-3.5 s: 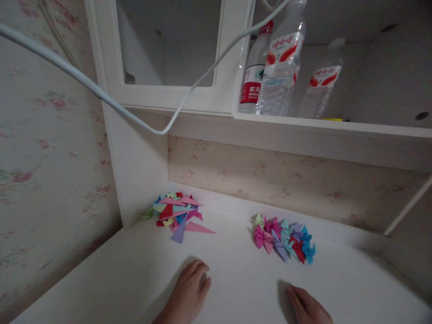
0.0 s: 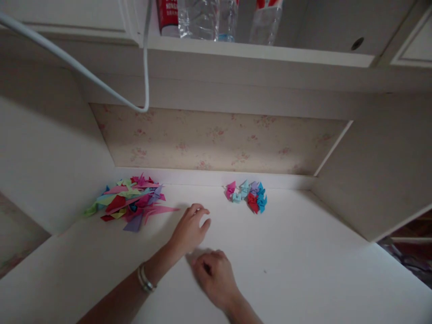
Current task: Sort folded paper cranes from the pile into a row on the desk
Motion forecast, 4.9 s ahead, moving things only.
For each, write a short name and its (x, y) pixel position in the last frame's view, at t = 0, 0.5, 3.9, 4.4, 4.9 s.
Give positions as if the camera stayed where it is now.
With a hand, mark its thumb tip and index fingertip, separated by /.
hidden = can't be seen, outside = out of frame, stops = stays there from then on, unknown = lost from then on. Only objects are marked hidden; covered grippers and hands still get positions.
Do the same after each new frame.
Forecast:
bunch of blue and purple paper cranes: (260, 194) (260, 194) (222, 189) (120, 191) hidden
left hand: (207, 221)/(210, 215) (266, 214)/(256, 188) unknown
right hand: (197, 261)/(196, 274) (200, 268)/(197, 269) (219, 190)/(219, 188) (129, 208)/(119, 196) (180, 265)/(179, 262)

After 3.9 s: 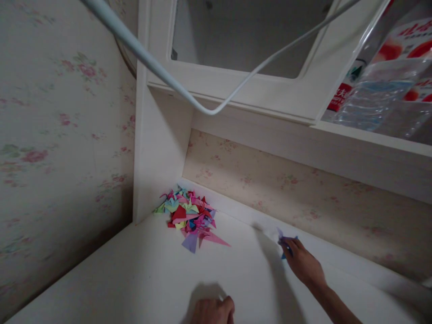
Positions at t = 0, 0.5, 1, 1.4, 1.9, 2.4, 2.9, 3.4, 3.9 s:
bunch of blue and purple paper cranes: (285, 245) (204, 213) hidden hidden hidden hidden hidden hidden hidden
right hand: (286, 246)/(282, 241) (206, 230)/(200, 214) outside outside/(252, 319) outside stops

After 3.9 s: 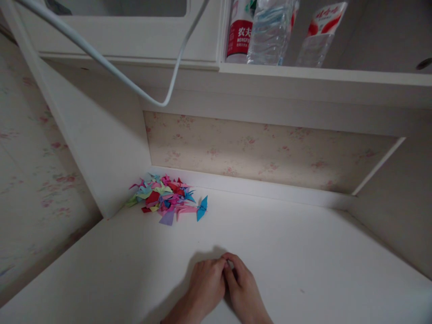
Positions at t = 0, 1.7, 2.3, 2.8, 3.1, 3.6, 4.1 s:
blue paper crane: (202, 209) (202, 209) (219, 216) (235, 252) (240, 246) (233, 246) (228, 241)
left hand: (220, 268)/(227, 269) (219, 268)/(227, 268) (212, 240)/(217, 242) (227, 249)/(228, 250) (232, 260)/(234, 252) (230, 260)/(233, 253) (223, 249)/(225, 255)
right hand: (226, 264)/(220, 260) (206, 215)/(207, 205) (218, 214)/(217, 217) (240, 250)/(239, 256) (247, 244)/(242, 250) (247, 255)/(238, 240) (240, 264)/(233, 241)

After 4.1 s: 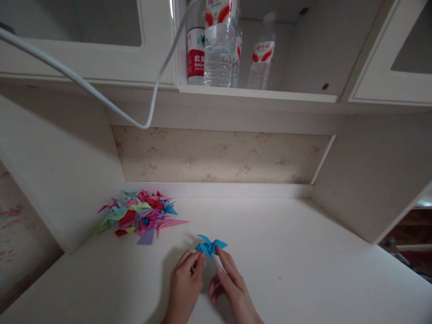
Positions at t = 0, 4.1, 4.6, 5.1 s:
blue paper crane: (211, 247) (228, 202) stops
left hand: (204, 256)/(208, 261) (172, 255)/(167, 268) (168, 250)/(163, 267) (173, 252)/(167, 265)

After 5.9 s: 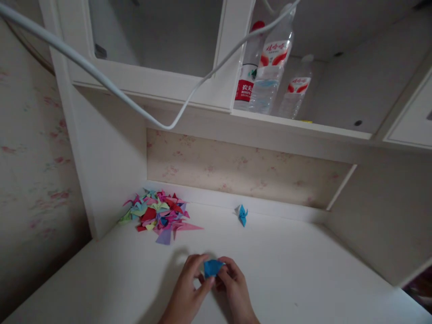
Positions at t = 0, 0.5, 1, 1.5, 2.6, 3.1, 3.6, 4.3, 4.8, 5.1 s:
blue paper crane: (213, 268) (206, 274) (207, 273) (209, 271) (250, 216) (245, 214) stops
left hand: (212, 276)/(210, 257) (206, 262)/(206, 266) (205, 263)/(201, 266) (207, 265)/(206, 266) unknown
right hand: (218, 264)/(218, 262) (217, 269)/(210, 266) (213, 272)/(205, 276) (213, 270)/(206, 278) (255, 215)/(252, 216) (250, 214)/(246, 215) (254, 216)/(252, 212) (238, 229)/(241, 226) (239, 229)/(239, 224) (251, 219)/(252, 216)

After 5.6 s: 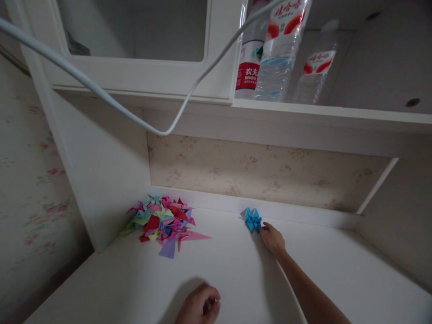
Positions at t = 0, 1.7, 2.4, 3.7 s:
lavender paper crane: hidden (166, 230) (231, 280) (251, 307)
left hand: (217, 304)/(220, 306) (162, 233)/(164, 231) (229, 281)/(222, 266) (239, 303)/(235, 296)
right hand: (262, 227)/(263, 223) outside (258, 293)/(247, 289) (256, 295)/(251, 293)

